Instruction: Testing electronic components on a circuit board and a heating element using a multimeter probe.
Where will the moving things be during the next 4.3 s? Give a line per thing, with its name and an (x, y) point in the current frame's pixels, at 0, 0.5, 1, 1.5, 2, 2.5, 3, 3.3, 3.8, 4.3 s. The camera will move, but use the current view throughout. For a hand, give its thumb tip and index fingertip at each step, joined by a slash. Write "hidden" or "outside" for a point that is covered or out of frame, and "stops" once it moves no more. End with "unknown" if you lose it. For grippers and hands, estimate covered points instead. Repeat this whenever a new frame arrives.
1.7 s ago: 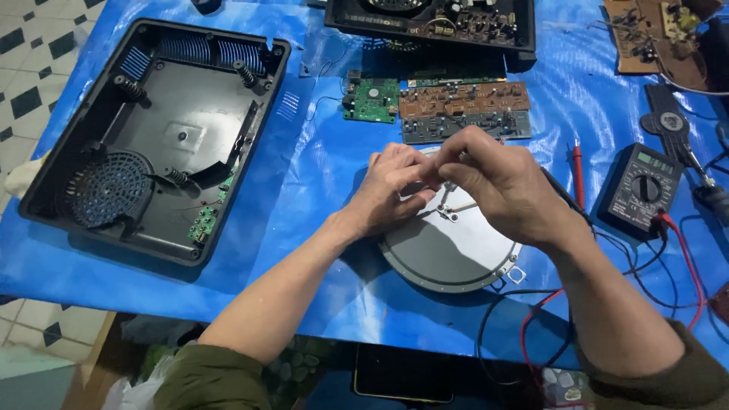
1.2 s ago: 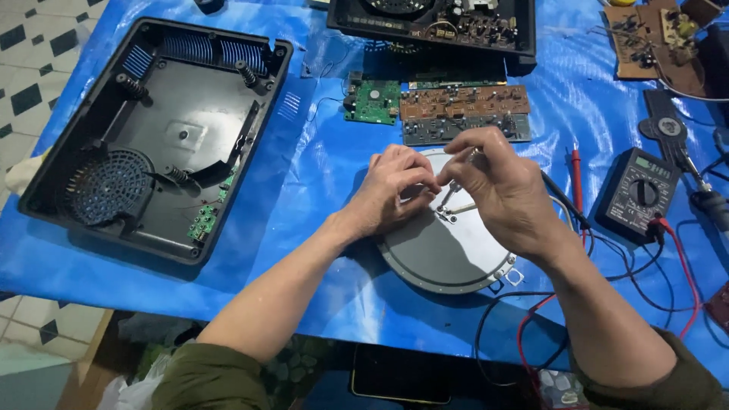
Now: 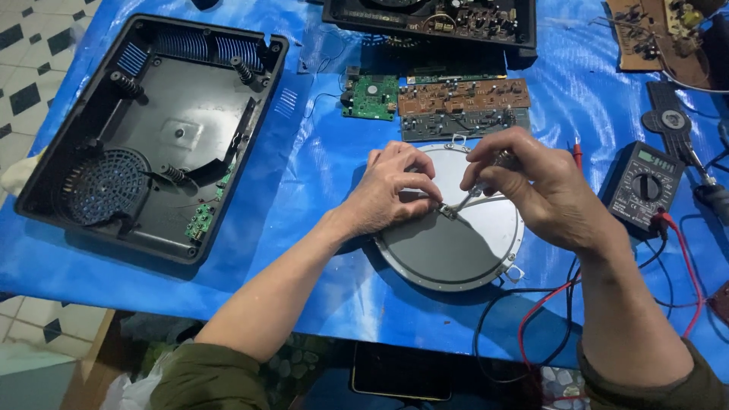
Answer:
right hand: (486, 172)/(471, 161) (485, 177)/(468, 175) (482, 175)/(468, 172) (476, 175)/(476, 168) (479, 169)/(477, 164) (480, 176)/(467, 175) (474, 180)/(462, 178) (475, 179)/(464, 176) (473, 179)/(463, 175) (476, 170)/(469, 172)

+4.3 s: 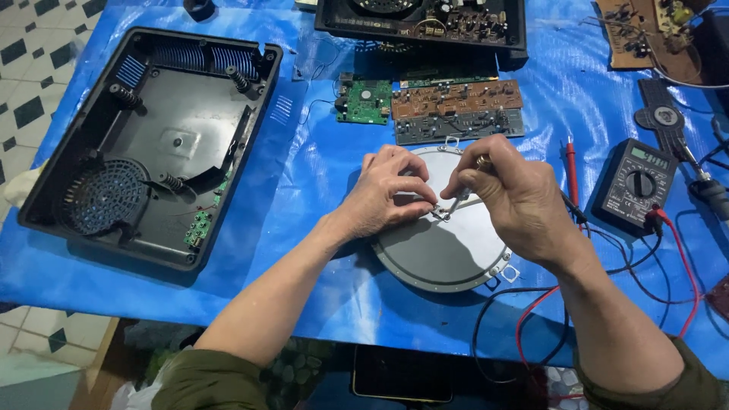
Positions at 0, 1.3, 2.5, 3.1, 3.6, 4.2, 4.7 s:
slim clear-handled tester screwdriver: (466, 188) (477, 168) (453, 186) (449, 189) (454, 182) (471, 182) (466, 192)
left hand: (433, 211)/(435, 206) (424, 186)/(425, 180) (423, 187)/(426, 180) (423, 186)/(425, 180) (422, 187)/(425, 181) (434, 206)/(431, 199) (432, 206)/(431, 199)
right hand: (465, 171)/(459, 173) (489, 142)/(490, 137) (458, 178)/(444, 157) (445, 186)/(441, 172) (452, 165)/(456, 156) (472, 158)/(467, 148) (466, 184)/(449, 173)

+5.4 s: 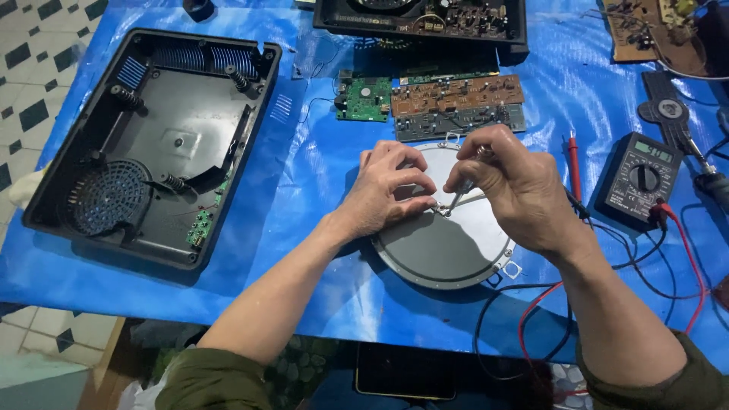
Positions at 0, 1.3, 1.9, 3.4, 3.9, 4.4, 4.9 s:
slim clear-handled tester screwdriver: (467, 181) (506, 123) (506, 121) (489, 103) (488, 101) (499, 100) (477, 105)
left hand: (436, 205)/(432, 194) (418, 175)/(416, 145) (420, 174)/(418, 147) (413, 165)/(414, 148) stops
right hand: (462, 164)/(461, 163) (525, 98)/(522, 92) (530, 94)/(525, 89) (484, 76)/(477, 72) (485, 71)/(483, 74) (503, 64)/(506, 69) (482, 79)/(482, 82)

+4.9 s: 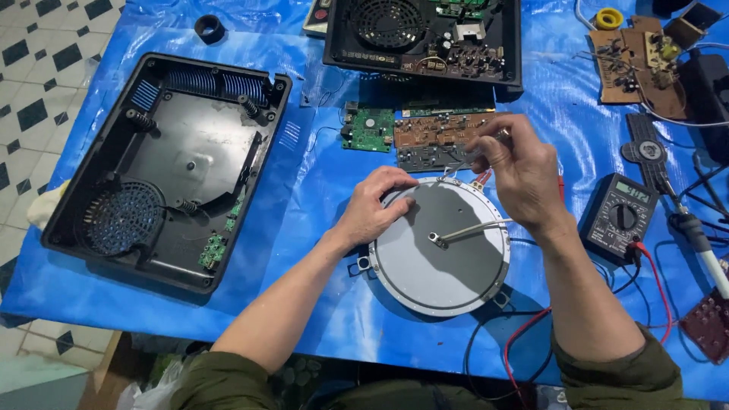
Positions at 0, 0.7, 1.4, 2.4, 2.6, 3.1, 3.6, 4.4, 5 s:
right hand: (481, 135)/(481, 135) (466, 143)/(471, 124) (463, 146)/(455, 122) (462, 146)/(456, 126) (461, 141)/(458, 120) (462, 141)/(457, 116) (466, 137)/(465, 116) (469, 146)/(456, 127) (468, 136)/(461, 106)

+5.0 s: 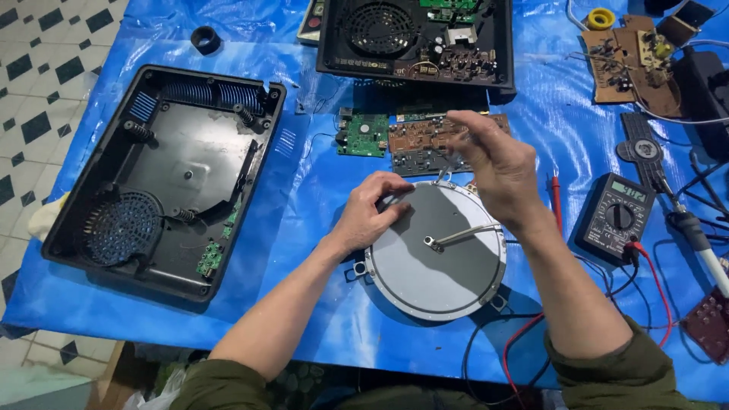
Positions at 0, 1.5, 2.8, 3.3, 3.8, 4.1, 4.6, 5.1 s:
slim clear-handled tester screwdriver: (456, 159) (454, 160) (454, 158) (451, 158) (451, 159) (448, 161) (453, 162) (475, 155)
right hand: (458, 140)/(450, 111) (461, 145)/(447, 122) (461, 133)/(456, 117) (453, 138)/(446, 118) (448, 139)/(448, 126) (456, 151)/(435, 121) (451, 143)/(440, 119) (481, 131)/(471, 114)

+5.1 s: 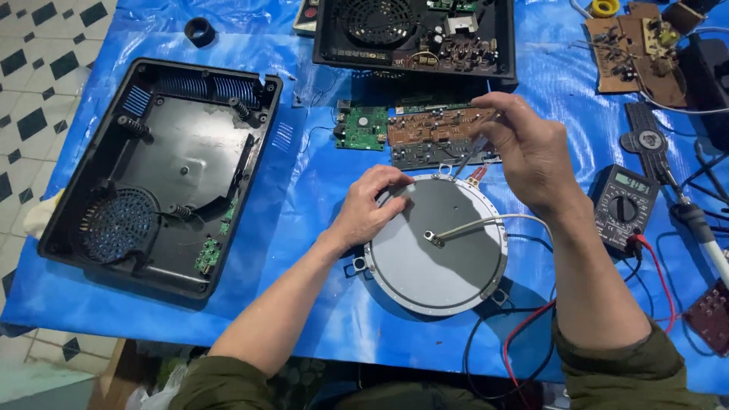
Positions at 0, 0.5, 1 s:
right hand: (482, 122)/(472, 104) (484, 120)/(476, 101) (486, 126)/(472, 124)

